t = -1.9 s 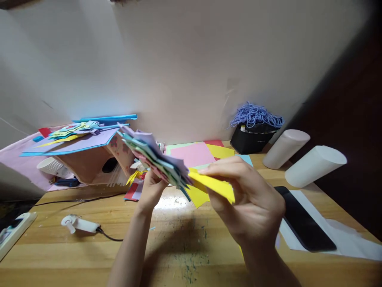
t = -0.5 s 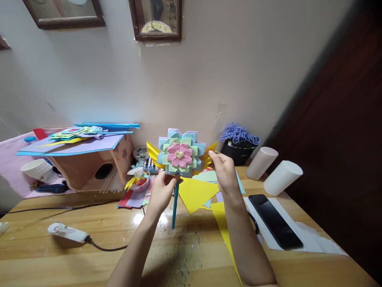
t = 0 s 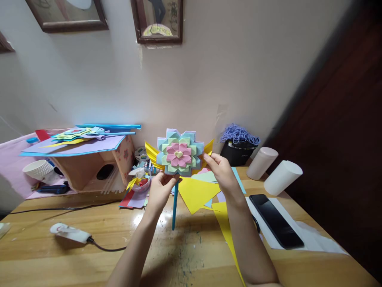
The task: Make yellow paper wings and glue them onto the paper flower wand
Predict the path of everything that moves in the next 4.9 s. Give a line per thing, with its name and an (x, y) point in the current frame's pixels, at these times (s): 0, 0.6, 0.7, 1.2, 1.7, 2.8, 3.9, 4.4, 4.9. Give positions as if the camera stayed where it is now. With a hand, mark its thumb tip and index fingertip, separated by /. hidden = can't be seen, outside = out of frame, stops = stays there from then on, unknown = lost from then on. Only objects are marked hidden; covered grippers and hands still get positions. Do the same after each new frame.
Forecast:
paper flower wand with yellow wings: (178, 155) (177, 154) (177, 154) (162, 151) (176, 155) (160, 151) (158, 145) (144, 155) (148, 212)
left hand: (181, 175)/(178, 173) (181, 175)/(178, 172) (181, 176)/(178, 172) (171, 171)/(170, 169) (180, 177)/(178, 175) (168, 169)/(166, 168) (162, 169)/(164, 169) (161, 173)/(161, 175) (159, 192)/(160, 181)
right hand: (203, 154)/(202, 163) (197, 158)/(193, 157) (197, 158)/(193, 155) (198, 154)/(189, 153) (207, 150)/(203, 155) (165, 184)/(166, 190) (160, 182)/(160, 191) (170, 191)/(166, 181) (189, 211)/(187, 183)

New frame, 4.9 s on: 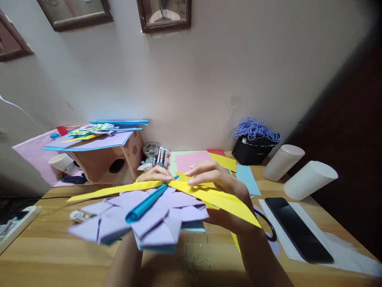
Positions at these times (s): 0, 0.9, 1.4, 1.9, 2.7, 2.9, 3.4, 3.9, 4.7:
paper flower wand with yellow wings: (149, 211) (151, 245) (154, 245) (143, 156) (175, 157) (175, 155) (174, 154) (177, 160) (175, 152)
left hand: (163, 191)/(165, 179) (133, 207)/(165, 191) (140, 212)/(166, 193) (154, 173)/(154, 169) (175, 179)/(173, 181) (175, 178)/(174, 180) (175, 177)/(173, 181) (176, 181)/(174, 177) (175, 175)/(175, 177)
right hand: (192, 216)/(190, 186) (203, 218)/(182, 210) (201, 211)/(187, 216) (197, 186)/(198, 159) (205, 163)/(200, 158) (206, 162)/(202, 156) (208, 162)/(201, 157) (205, 165)/(196, 163) (220, 163)/(217, 156)

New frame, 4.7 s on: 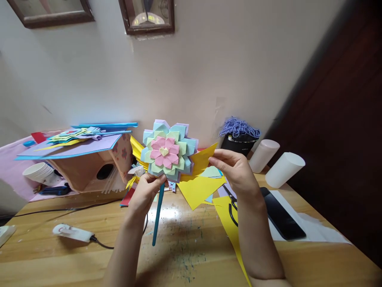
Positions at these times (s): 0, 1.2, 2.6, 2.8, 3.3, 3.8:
paper flower wand with yellow wings: (165, 152) (154, 147) outside outside outside (2, 250)
white hot glue gun: (73, 233) (73, 233) (73, 233) (73, 233) (98, 205) (68, 218)
left hand: (167, 175)/(167, 177) (163, 166)/(164, 168) outside/(23, 270) outside outside outside/(26, 276)
right hand: (208, 160)/(205, 153) (156, 178)/(154, 185) (111, 234)/(115, 220) (83, 253)/(94, 221) (97, 218)/(103, 208) (69, 232)/(76, 223)

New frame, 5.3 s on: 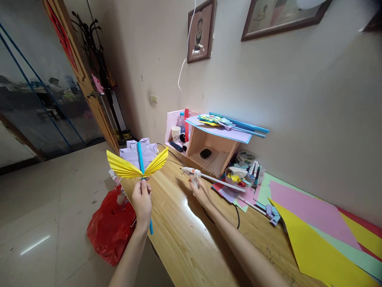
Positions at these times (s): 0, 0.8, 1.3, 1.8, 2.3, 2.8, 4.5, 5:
paper flower wand with yellow wings: (141, 161) (311, 165) (363, 182) (364, 183) (365, 184) (366, 186) (282, 145) (278, 141)
left hand: (146, 179)/(150, 182) (282, 198)/(282, 205) (334, 212)/(333, 220) (337, 214)/(333, 226) (333, 213)/(328, 226) (336, 216)/(335, 221) (294, 179)/(282, 177) (263, 155)/(258, 157)
right hand: (191, 183)/(189, 183) outside/(377, 193) outside outside outside outside (286, 206)/(273, 199) (285, 199)/(274, 198)

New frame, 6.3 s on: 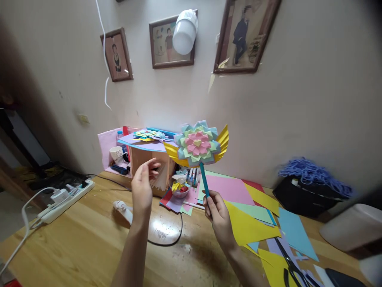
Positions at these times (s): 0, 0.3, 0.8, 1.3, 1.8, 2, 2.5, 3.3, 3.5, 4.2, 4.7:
paper flower wand with yellow wings: (198, 145) (263, 139) (287, 151) (189, 152) (181, 159) (195, 164) (197, 162) (195, 165) (195, 164) (234, 159) (240, 167)
left hand: (146, 165)/(153, 162) (143, 169)/(148, 183) unknown
right hand: (208, 197)/(204, 194) (244, 182)/(241, 181) (257, 184)/(252, 184) (202, 208)/(197, 206) (199, 216)/(194, 215) (214, 222)/(209, 220) (221, 218)/(215, 218) (216, 220)/(210, 218) (216, 220)/(210, 218) (220, 213)/(216, 207) (251, 208)/(253, 191)

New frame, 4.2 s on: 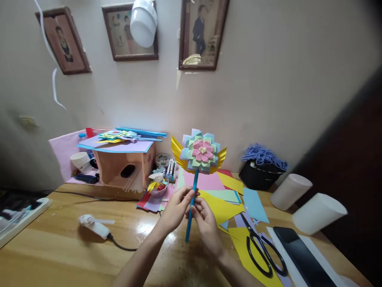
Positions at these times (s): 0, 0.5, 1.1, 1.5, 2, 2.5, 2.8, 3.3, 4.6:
paper flower wand with yellow wings: (201, 152) (206, 158) (217, 164) (221, 166) (223, 167) (224, 169) (228, 172) (232, 173) (233, 173)
left hand: (195, 191)/(199, 192) (196, 190)/(194, 199) (206, 198)/(200, 208) (206, 201)/(202, 210) (207, 202)/(203, 211) (206, 203)/(202, 213) (207, 204)/(204, 214) (210, 206)/(207, 216) (209, 209)/(206, 220)
right hand: (191, 205)/(188, 200) (217, 194)/(219, 179) (234, 196)/(245, 174) (239, 194)/(249, 181) (254, 188)/(266, 176) (256, 193)/(255, 188) (255, 196)/(254, 188) (260, 200)/(259, 196) (266, 197)/(262, 195)

